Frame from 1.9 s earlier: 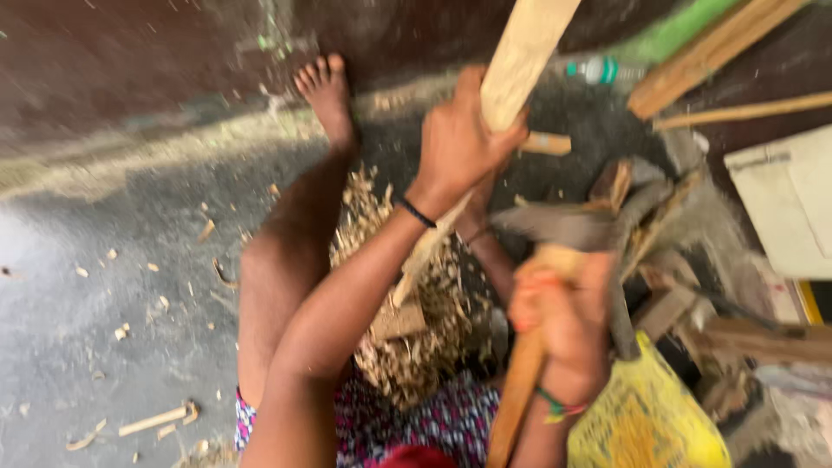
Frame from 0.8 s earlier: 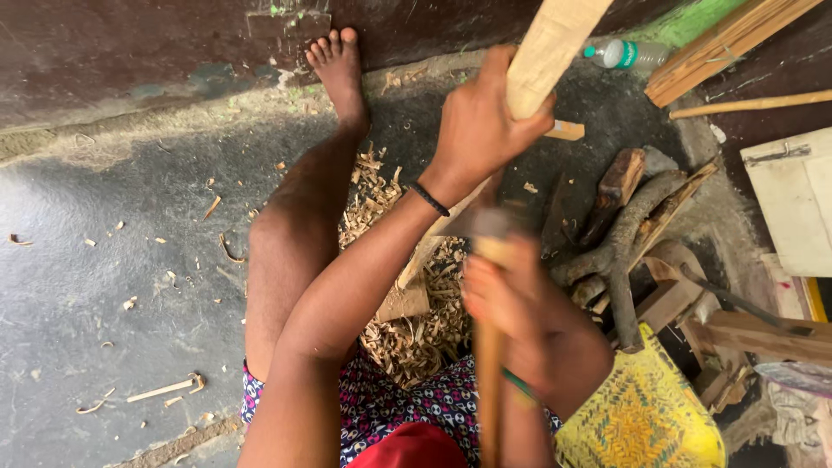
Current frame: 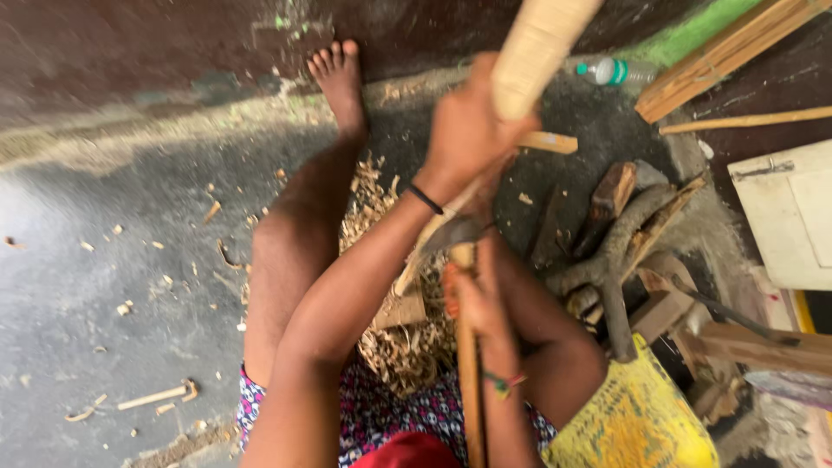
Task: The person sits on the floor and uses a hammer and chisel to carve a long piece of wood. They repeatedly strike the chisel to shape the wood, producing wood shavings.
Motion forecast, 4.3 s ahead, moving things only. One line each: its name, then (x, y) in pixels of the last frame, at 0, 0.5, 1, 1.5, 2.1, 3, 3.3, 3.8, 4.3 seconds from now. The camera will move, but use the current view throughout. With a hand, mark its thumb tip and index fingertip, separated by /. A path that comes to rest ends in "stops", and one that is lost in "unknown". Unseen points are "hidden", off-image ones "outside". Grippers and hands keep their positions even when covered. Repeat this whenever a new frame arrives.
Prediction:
long tapered wooden stick: (497, 130) (501, 123) (480, 130) (489, 136) (477, 131) (480, 123) (469, 115) (437, 130) (464, 133)
wooden-handled adze (hammer-like tool): (465, 299) (600, 317) (461, 310) (507, 316) (631, 321) (516, 305) (440, 322) stops
left hand: (530, 101)/(502, 59) (544, 105)/(515, 60) (507, 118)/(498, 76) (524, 108)/(516, 61) (507, 102)/(510, 55) (509, 111)/(514, 58) (486, 104)/(492, 47) (455, 86)/(458, 58) (493, 103)/(497, 68)
right hand: (453, 272)/(467, 249) (667, 286)/(611, 289) (447, 275)/(464, 244) (494, 272)/(493, 290) (587, 282)/(597, 261) (502, 258)/(529, 209) (422, 290)/(441, 258) (414, 276)/(428, 246) (419, 287)/(433, 250)

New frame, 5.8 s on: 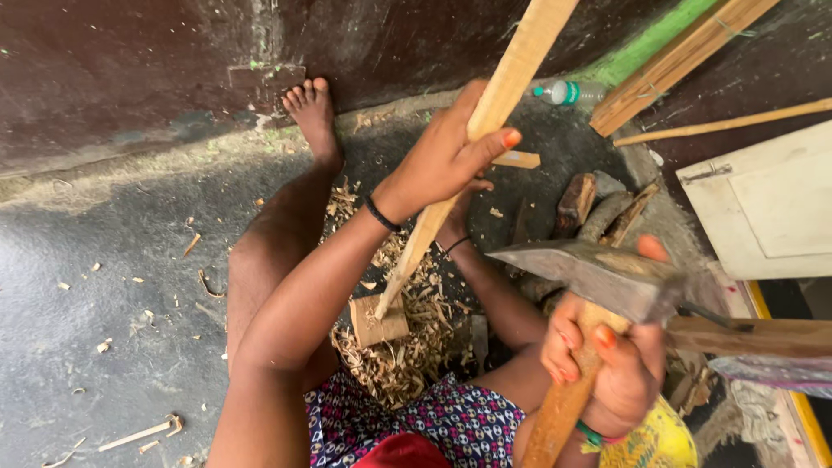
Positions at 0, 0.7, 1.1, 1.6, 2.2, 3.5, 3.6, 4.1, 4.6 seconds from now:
long tapered wooden stick: (478, 146) (469, 145) (471, 147) (506, 157) (471, 158) (485, 164) (482, 158) (489, 163) (497, 172)
wooden-handled adze (hammer-like tool): (588, 351) (583, 357) (484, 312) (521, 332) (643, 386) (498, 328) (535, 340) (471, 332) (685, 429)
left hand: (518, 136)/(509, 89) (499, 127)/(502, 101) (497, 117)/(501, 100) (537, 144)/(540, 116) (495, 142)/(501, 115) (512, 142)/(512, 132) (509, 137)/(513, 121) (517, 158)/(513, 141) (527, 163)/(533, 132)
right hand: (608, 325)/(640, 240) (609, 337)/(651, 250) (483, 268)/(508, 213) (522, 290)/(544, 230) (650, 365)/(616, 348) (491, 287)/(516, 226) (539, 306)/(578, 234) (468, 295)/(486, 237) (654, 387)/(705, 297)

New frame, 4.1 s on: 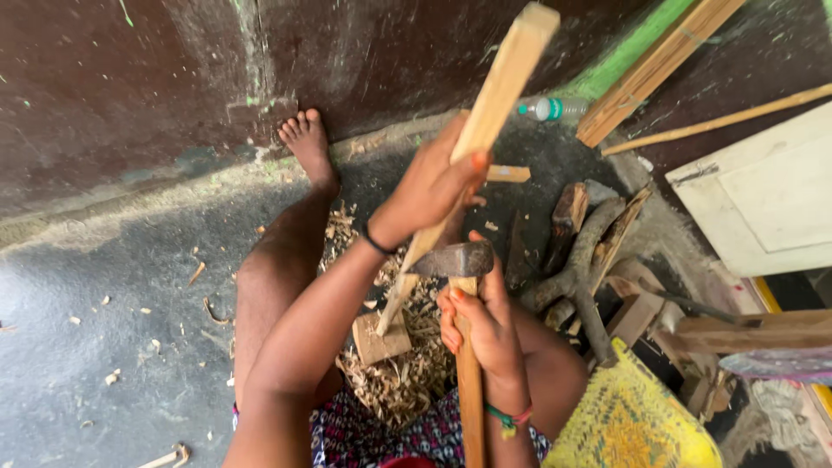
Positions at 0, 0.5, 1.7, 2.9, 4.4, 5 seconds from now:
long tapered wooden stick: (465, 169) (474, 176) (468, 187) (477, 180) (464, 165) (444, 160)
wooden-handled adze (hammer-like tool): (467, 331) (665, 391) (468, 347) (663, 403) (611, 371) (466, 337)
left hand: (488, 160)/(487, 149) (496, 163)/(503, 138) (489, 166)/(497, 129) (499, 170)/(509, 144) (484, 158)/(490, 133) (472, 149)/(473, 131)
right hand: (459, 294)/(474, 241) (630, 353)/(669, 265) (453, 298)/(471, 242) (547, 320)/(572, 249) (456, 294)/(472, 243) (451, 301)/(471, 244)

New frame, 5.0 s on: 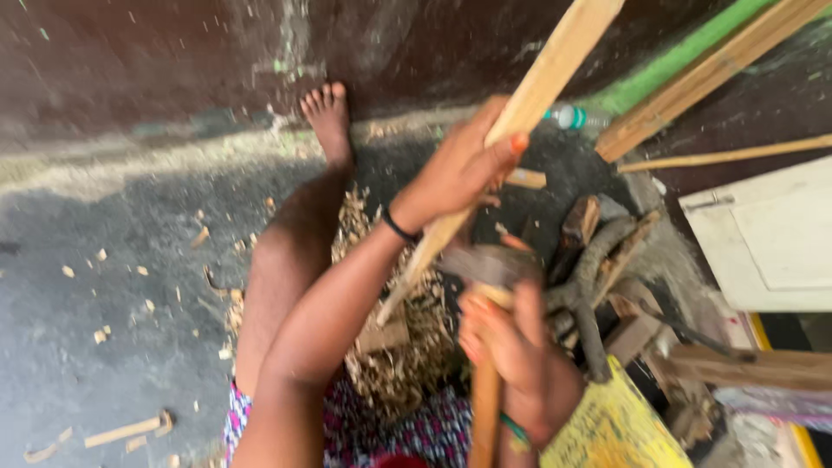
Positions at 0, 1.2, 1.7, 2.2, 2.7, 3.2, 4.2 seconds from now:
wooden-handled adze (hammer-like tool): (489, 338) (507, 347) (602, 370) (479, 348) (563, 367) (571, 350) (654, 386)
left hand: (528, 146)/(527, 126) (524, 132)/(524, 111) (524, 137)/(522, 117) (524, 140)/(521, 108) (532, 128)/(532, 107) (517, 127)/(518, 105) (513, 116)/(511, 98)
right hand: (478, 300)/(505, 244) (447, 229)/(450, 210) (431, 216)/(456, 194) (467, 296)/(484, 252) (447, 244)/(450, 229) (561, 306)/(580, 262) (438, 198)/(462, 180)

